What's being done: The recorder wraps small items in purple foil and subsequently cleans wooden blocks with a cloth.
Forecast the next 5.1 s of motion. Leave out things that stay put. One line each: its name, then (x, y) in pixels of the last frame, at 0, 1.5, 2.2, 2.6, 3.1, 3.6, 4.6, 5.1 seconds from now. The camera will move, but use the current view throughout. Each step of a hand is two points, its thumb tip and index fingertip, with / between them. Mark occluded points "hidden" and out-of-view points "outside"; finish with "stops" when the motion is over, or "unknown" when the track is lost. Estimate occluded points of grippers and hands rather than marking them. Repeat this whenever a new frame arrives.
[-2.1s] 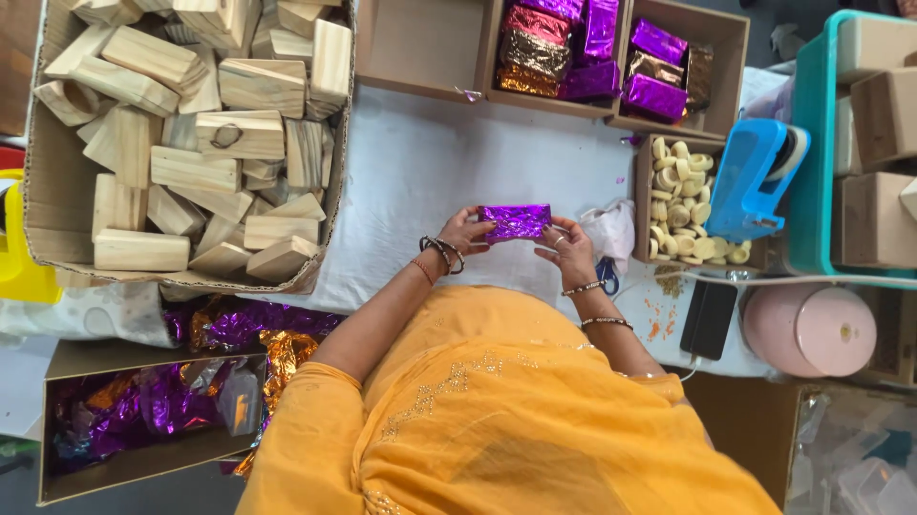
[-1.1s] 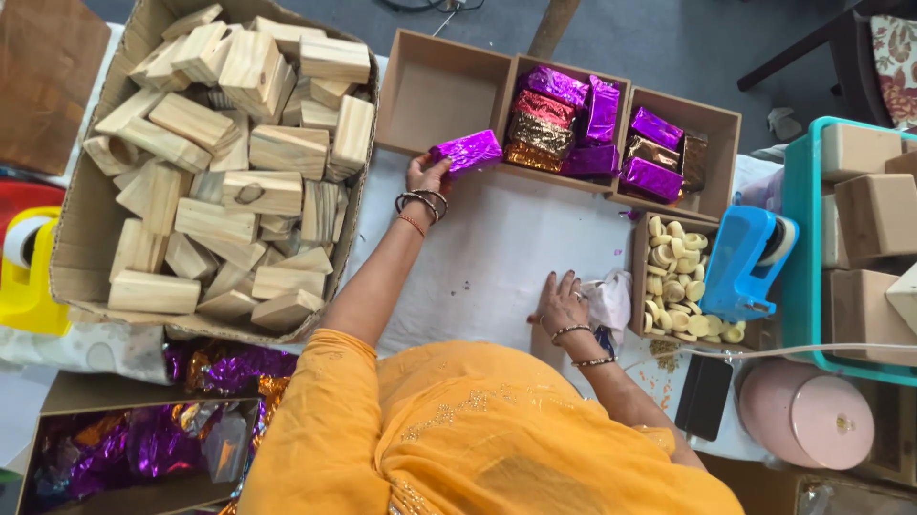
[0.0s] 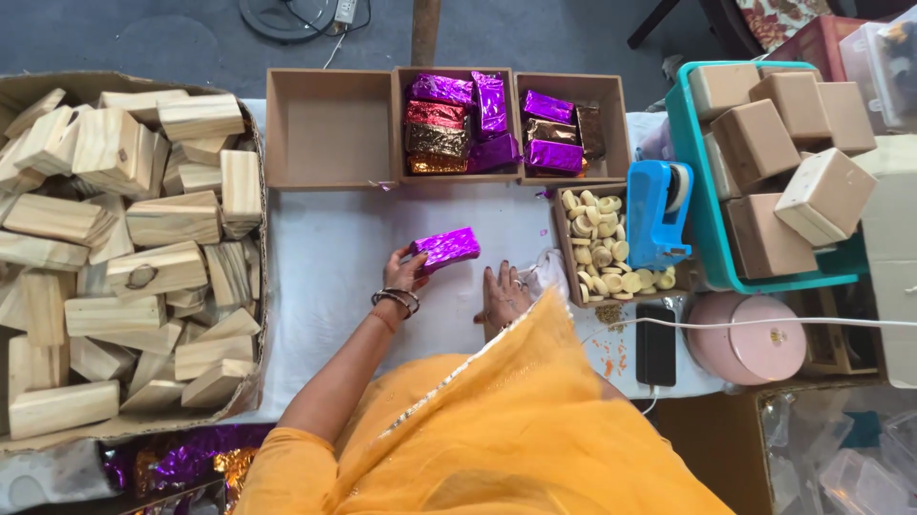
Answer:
purple foil-wrapped block: (447, 249) (592, 88) (582, 94) stops
white wiping cloth: (547, 275) (547, 275) (536, 261) (535, 271) (487, 283) (488, 283) (506, 286) (507, 286)
left hand: (425, 253)/(415, 246) (436, 295)/(433, 261) (438, 293)/(435, 259) (435, 296)/(432, 262) (422, 308)/(414, 279) (421, 333)/(408, 308) outside (212, 374)/(196, 368)
right hand: (473, 322)/(489, 269) (623, 88)/(631, 95) (514, 244)/(520, 230) (530, 281)/(528, 268) (495, 318)/(480, 288) (498, 316)/(480, 289) (501, 300)/(503, 285) (510, 314)/(495, 275)

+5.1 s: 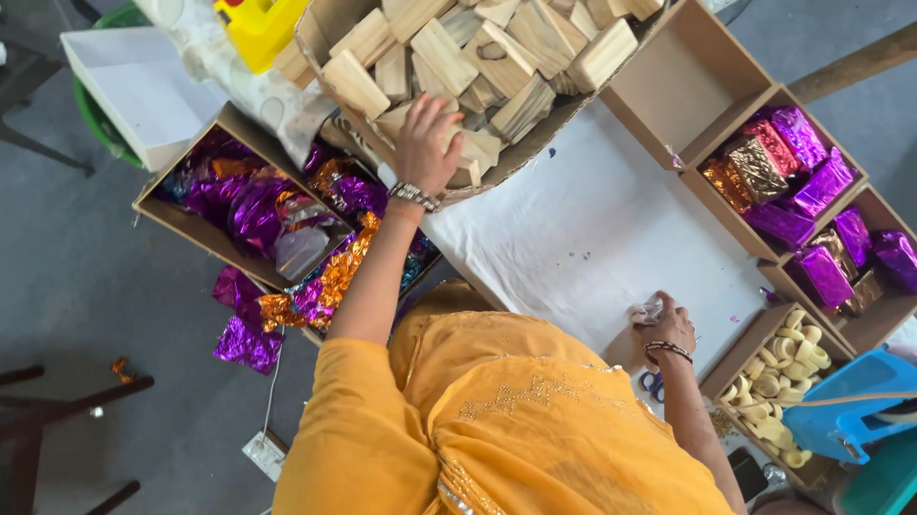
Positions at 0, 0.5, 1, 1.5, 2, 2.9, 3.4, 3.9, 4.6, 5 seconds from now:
white wiping cloth: (648, 310) (640, 314) (639, 319) (645, 321) (636, 315) (663, 321) (667, 305) (648, 297) (665, 289) (724, 270)
wooden block with swivel lid: (500, 59) (500, 59) (527, 38) (633, 204) (631, 216) (633, 296) (636, 347) (626, 296) (651, 265) (650, 288)
left hand: (456, 129)/(455, 113) (486, 85)/(515, 33) (547, 73)/(520, 20) (641, 186)/(638, 188) (632, 187)/(645, 201) (649, 278)/(656, 296) (660, 313)/(673, 335) (657, 269)/(675, 298) (669, 257)/(665, 259) (672, 281)/(678, 259)
right hand: (633, 330)/(659, 294) (627, 329)/(656, 299) (630, 331)/(656, 307) (642, 332)/(663, 312) (621, 314)/(636, 299) (683, 318)/(679, 312) (682, 303)/(667, 305) (654, 292)/(659, 282) (691, 283)/(689, 273) (743, 267)/(721, 253)

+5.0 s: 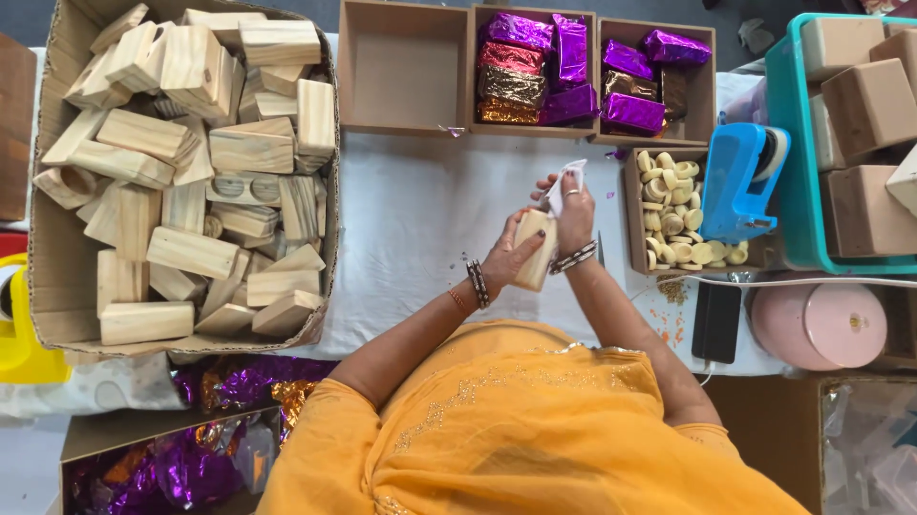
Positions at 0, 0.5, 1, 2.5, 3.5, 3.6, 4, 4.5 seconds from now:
white wiping cloth: (566, 186) (512, 237) (524, 257) (519, 238) (522, 222) (533, 220) (546, 239) (547, 237)
wooden block with swivel lid: (533, 249) (510, 251) (504, 215) (484, 212) (506, 257) (516, 254) (510, 252) (524, 247)
left hand: (539, 232)/(531, 209) (509, 215)/(534, 217) (491, 196)/(471, 192) (479, 188)/(462, 184) (505, 226)/(522, 223) (510, 229)/(524, 230) (501, 228)/(520, 225) (516, 232)/(526, 224)
right hand: (572, 175)/(552, 177) (510, 238)/(502, 227) (546, 219)/(512, 223) (537, 214)/(518, 213) (511, 231)/(506, 229) (536, 207)/(530, 211) (555, 219)/(549, 220) (557, 210)/(545, 216)

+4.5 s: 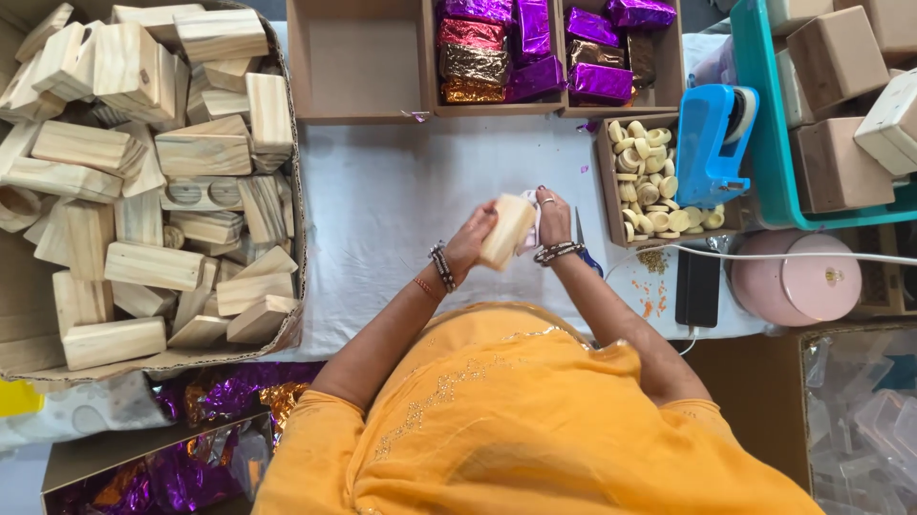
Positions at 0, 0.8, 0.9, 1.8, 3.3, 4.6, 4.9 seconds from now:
white wiping cloth: (529, 219) (541, 209) (533, 214) (481, 225) (533, 189) (513, 199) (512, 191)
wooden block with swivel lid: (506, 232) (506, 220) (501, 228) (489, 241) (511, 241) (488, 207) (488, 211)
left hand: (497, 217)/(507, 208) (470, 201)/(485, 205) (475, 210)/(509, 218) (489, 214)/(511, 213) (500, 225)/(513, 220) (493, 189)/(487, 172) (496, 191)/(490, 172)
right hand: (537, 191)/(525, 198) (526, 192)/(524, 190) (518, 196)/(517, 197) (478, 226)/(476, 218) (529, 185)/(527, 192) (505, 204)/(517, 179) (509, 185)/(504, 169)

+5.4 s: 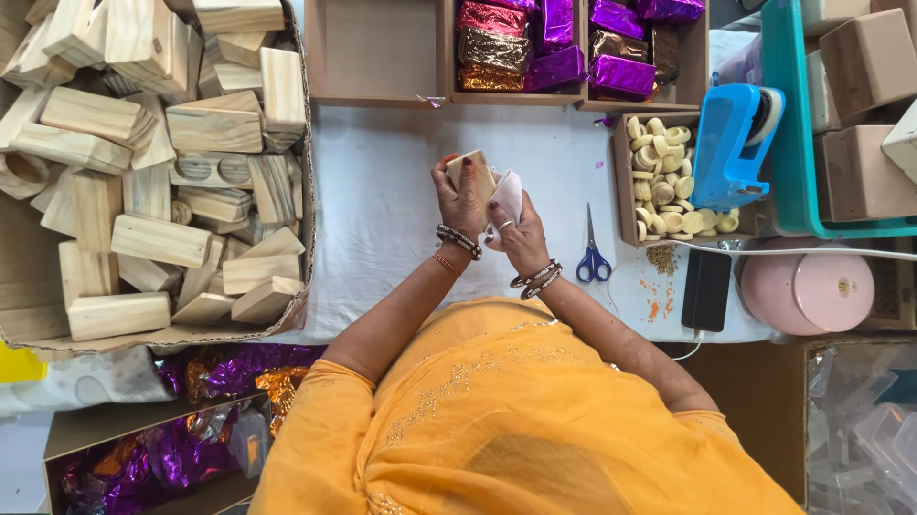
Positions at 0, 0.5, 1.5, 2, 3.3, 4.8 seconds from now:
white wiping cloth: (506, 200) (571, 170) (524, 196) (526, 178) (509, 193) (548, 189)
wooden block with swivel lid: (474, 183) (526, 220) (496, 225) (502, 228) (508, 238) (518, 210)
left hand: (466, 163)/(459, 155) (511, 216)/(507, 191) (492, 198)/(510, 204) (491, 201)/(510, 213) (496, 209)/(515, 223) (496, 208)/(477, 174)
right hand: (494, 202)/(498, 177) (571, 160)/(565, 161) (514, 198)/(515, 186) (530, 175)/(523, 176) (513, 195)/(516, 189) (540, 193)/(539, 189)

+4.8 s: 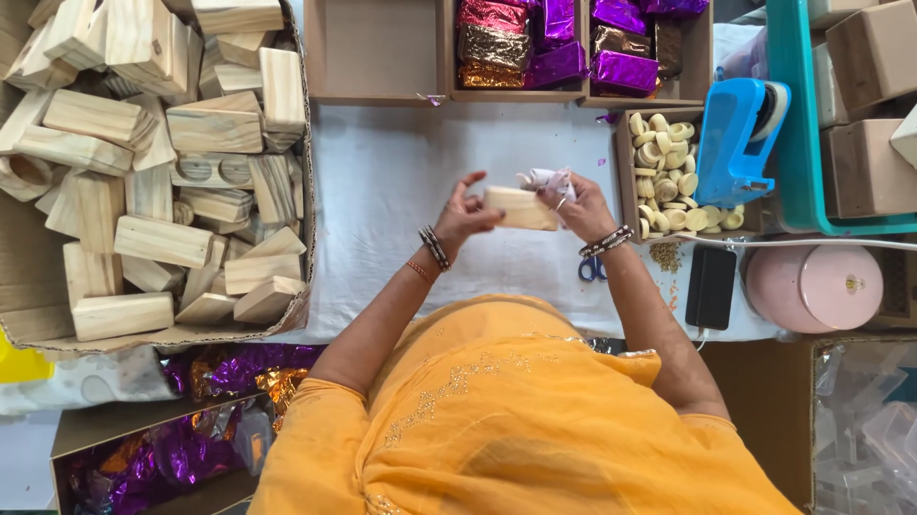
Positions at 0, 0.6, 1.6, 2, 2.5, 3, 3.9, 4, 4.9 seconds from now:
white wiping cloth: (550, 187) (510, 204) (535, 183) (527, 202) (548, 178) (517, 203) (549, 184) (548, 196) (522, 216)
wooden block with swivel lid: (520, 209) (503, 212) (515, 233) (491, 198) (516, 234) (512, 243) (517, 237) (505, 227) (479, 193)
left hand: (498, 206)/(478, 173) (511, 198)/(523, 187) (516, 211)/(520, 198) (481, 179)/(453, 174) (528, 218)/(519, 199) (517, 212)/(530, 208) (514, 209)/(529, 200) (502, 198)/(519, 191) (465, 172)/(446, 171)
right hand: (542, 192)/(541, 187) (506, 211)/(509, 195) (549, 178)/(535, 184) (514, 202)/(519, 190) (538, 185)/(544, 176) (520, 194)/(524, 194) (564, 174)/(546, 176) (558, 190)/(550, 197) (516, 212)/(511, 198)

